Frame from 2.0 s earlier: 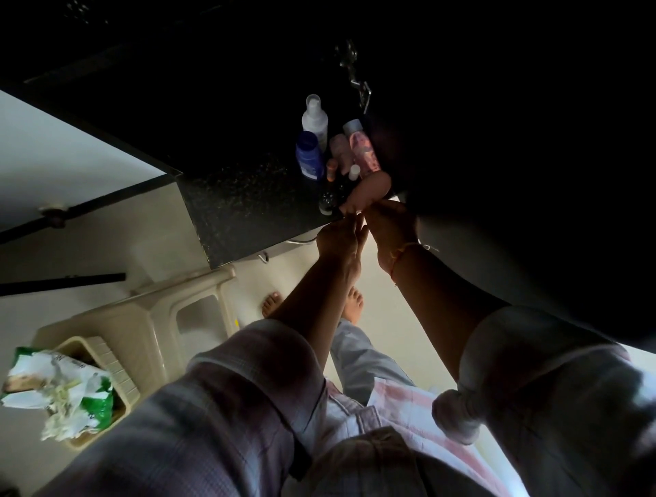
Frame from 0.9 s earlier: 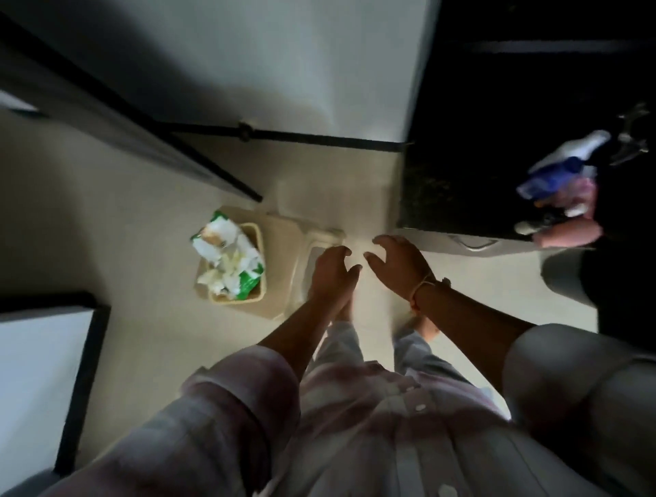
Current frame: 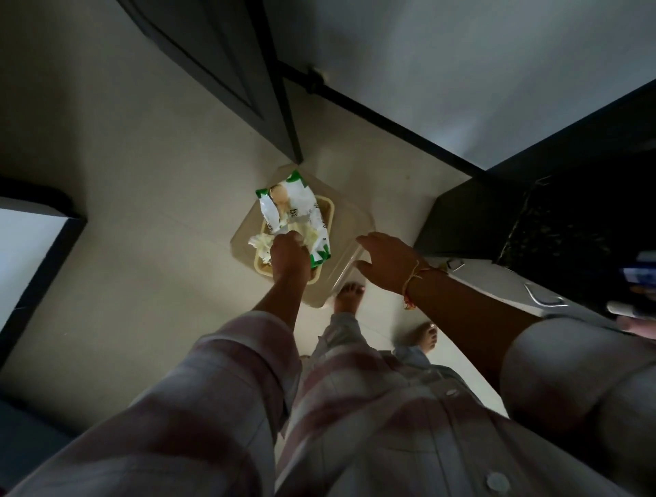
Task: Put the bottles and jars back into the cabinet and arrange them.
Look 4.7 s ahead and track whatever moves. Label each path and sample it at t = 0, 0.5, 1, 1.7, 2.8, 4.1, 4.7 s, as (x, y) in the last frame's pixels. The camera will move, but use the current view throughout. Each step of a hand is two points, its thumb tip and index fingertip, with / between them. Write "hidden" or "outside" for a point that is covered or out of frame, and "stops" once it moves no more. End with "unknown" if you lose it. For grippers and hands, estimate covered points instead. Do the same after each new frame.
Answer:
crumpled pale yellow wipe: (298, 231) (322, 226) (482, 243) (583, 278) (611, 229) (545, 240) (526, 222)
left hand: (301, 248)/(302, 241) (313, 227)/(314, 229) (478, 262)/(475, 264) (589, 292)/(600, 297) (541, 270)/(543, 252) (537, 275)/(545, 250) (504, 254)/(526, 218)
right hand: (355, 261)/(359, 235) (384, 250)/(387, 228) (491, 260)/(500, 252) (595, 313)/(586, 290) (603, 246)/(619, 227) (533, 271)/(542, 247) (507, 257)/(519, 226)

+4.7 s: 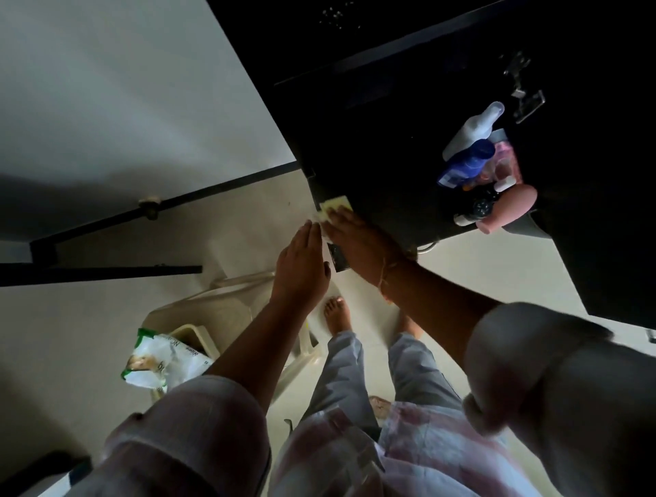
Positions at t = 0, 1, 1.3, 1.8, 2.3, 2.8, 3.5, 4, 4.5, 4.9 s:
crumpled pale yellow wipe: (334, 210) (381, 232) (372, 194) (409, 226) (361, 251) (327, 182) (424, 209) (411, 253) (384, 295) (285, 351)
left hand: (327, 263)/(314, 221) (336, 266)/(333, 224) (327, 256)/(329, 220) (321, 263)/(330, 227) (323, 257)/(322, 262) (296, 252)/(304, 212) (333, 259)/(338, 222) (355, 258)/(353, 237) (370, 278)/(379, 281) (299, 325)/(307, 319)
right hand: (340, 256)/(322, 226) (391, 261)/(381, 234) (377, 237)/(370, 223) (414, 258)/(403, 239) (373, 280)/(357, 263) (329, 207)/(321, 183) (419, 240)/(422, 216) (411, 270)/(405, 265) (390, 305)/(366, 271) (314, 342)/(299, 316)

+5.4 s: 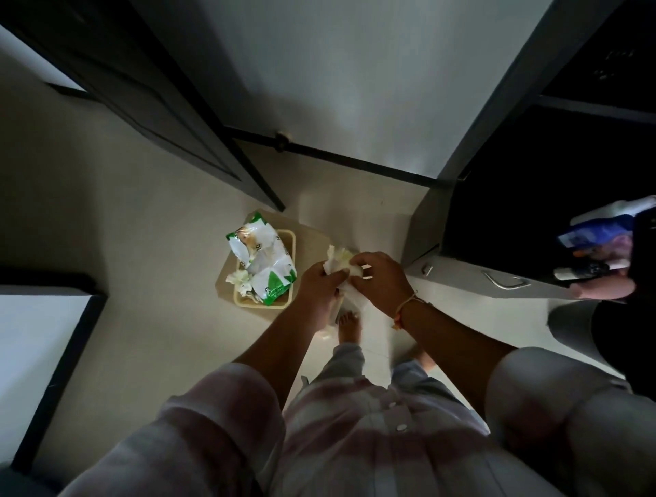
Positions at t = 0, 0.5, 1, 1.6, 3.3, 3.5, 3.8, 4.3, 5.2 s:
crumpled pale yellow wipe: (343, 266) (267, 260) (259, 257) (274, 261) hidden hidden hidden hidden hidden
blue lotion bottle: (597, 232) (597, 232) (597, 232) (597, 232) hidden (583, 213) outside outside outside
small dark bottle with cream label: (571, 273) (571, 273) (571, 273) (571, 273) hidden (598, 249) outside outside outside
left hand: (347, 273)/(349, 270) (271, 264)/(268, 265) (274, 267)/(251, 264) (397, 256)/(390, 235) unknown
right hand: (351, 282)/(351, 265) (321, 280)/(321, 266) (314, 275)/(316, 258) (413, 254)/(418, 234) unknown

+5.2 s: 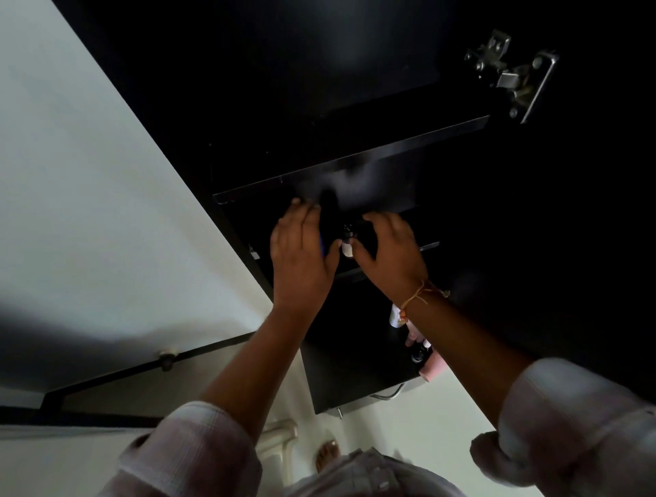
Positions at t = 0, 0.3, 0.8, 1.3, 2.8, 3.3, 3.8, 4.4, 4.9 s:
blue lotion bottle: (322, 244) (309, 240) stops
orange lip balm tube: hidden hidden (418, 341) hidden (382, 326) (394, 236) (390, 228) (387, 232) (387, 235)
small dark bottle with blue-white label: (418, 354) (418, 354) (418, 354) (418, 354) (415, 333) (424, 233) (413, 228) stops
left hand: (337, 239)/(313, 207) (377, 290)/(377, 281) (408, 333)/(406, 314) (413, 348)/(419, 326) (387, 332)/(389, 330) (398, 235)/(401, 226) (385, 231)/(387, 226) (389, 236)/(384, 226) (409, 264)/(406, 246)
right hand: (354, 242)/(366, 217) (416, 264)/(418, 255) (454, 339)/(450, 345) (429, 364)/(431, 347) (418, 331)/(420, 326) (433, 229)/(432, 215) (424, 224)/(417, 208) (418, 222)/(417, 202) (433, 240)/(429, 232)

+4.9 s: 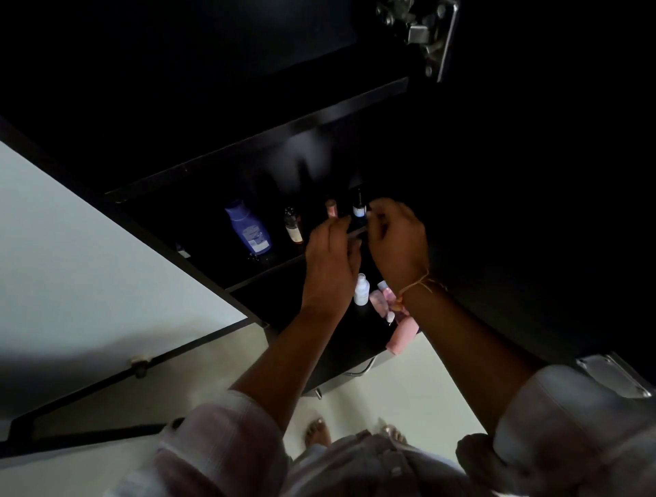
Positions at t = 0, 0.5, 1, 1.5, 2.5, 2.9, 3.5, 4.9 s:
white spray bottle: (361, 290) (361, 290) (364, 290) (358, 291) (308, 281) (197, 110) (110, 30) (126, 73)
dark nail polish with pale cap: (390, 321) (390, 321) (390, 321) (387, 316) (364, 261) (333, 108) (264, 32) (265, 63)
left hand: (354, 244)/(349, 225) (362, 303)/(360, 269) (362, 290)/(366, 267) (356, 290)/(356, 278) (304, 262)/(293, 245) (147, 26)/outside outside (261, 140)/(229, 98)
right hand: (375, 216)/(372, 208) (408, 330)/(410, 324) (386, 324)/(389, 305) (381, 300)/(382, 301) (366, 258)/(370, 246) (338, 87)/(338, 56) (245, 18)/(260, 21) (301, 107)/(314, 89)

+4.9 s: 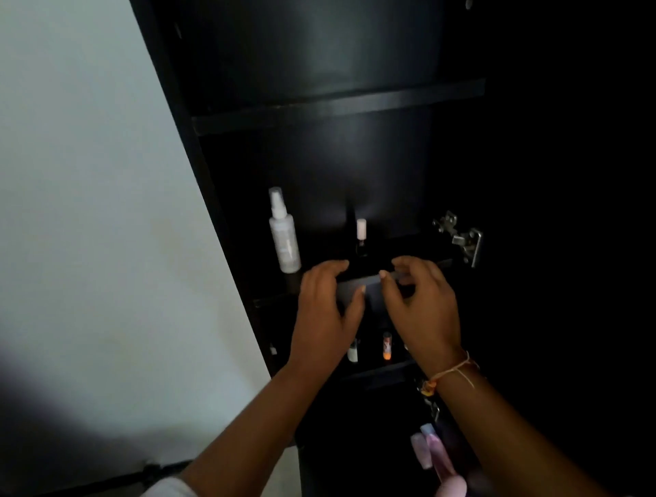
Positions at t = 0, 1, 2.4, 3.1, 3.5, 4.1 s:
small pale pink bottle: (421, 450) (421, 450) (407, 454) (375, 404) (356, 315) (338, 243)
rounded peach-pink bottle: (452, 487) (452, 487) (443, 482) (432, 413) (425, 313) (407, 226)
left hand: (360, 288)/(348, 265) (419, 473)/(413, 454) (410, 450)/(404, 463) (383, 392)/(376, 397) (362, 307)/(353, 300) (338, 225)/(339, 224)
right hand: (385, 273)/(393, 263) outside/(458, 489) (428, 475)/(446, 486) (426, 425)/(441, 396) (415, 320)/(436, 294) (402, 227)/(418, 200)

